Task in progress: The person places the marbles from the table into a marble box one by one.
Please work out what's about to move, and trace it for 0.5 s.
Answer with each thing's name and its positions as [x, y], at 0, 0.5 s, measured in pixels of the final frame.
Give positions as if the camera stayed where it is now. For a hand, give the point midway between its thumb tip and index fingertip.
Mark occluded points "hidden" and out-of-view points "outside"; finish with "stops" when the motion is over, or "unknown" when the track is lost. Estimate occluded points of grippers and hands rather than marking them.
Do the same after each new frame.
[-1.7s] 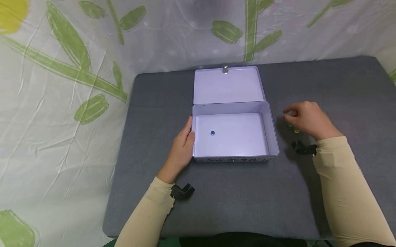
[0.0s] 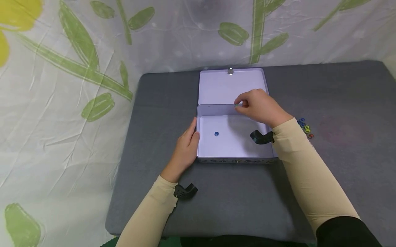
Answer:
green marble: [237, 106] [226, 117]
right hand: [233, 108] [222, 119]

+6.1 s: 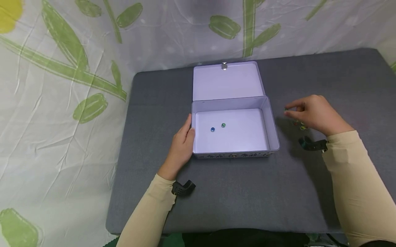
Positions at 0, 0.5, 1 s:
green marble: [286, 110] [272, 102] [247, 101]
right hand: [280, 112] [267, 104] [243, 104]

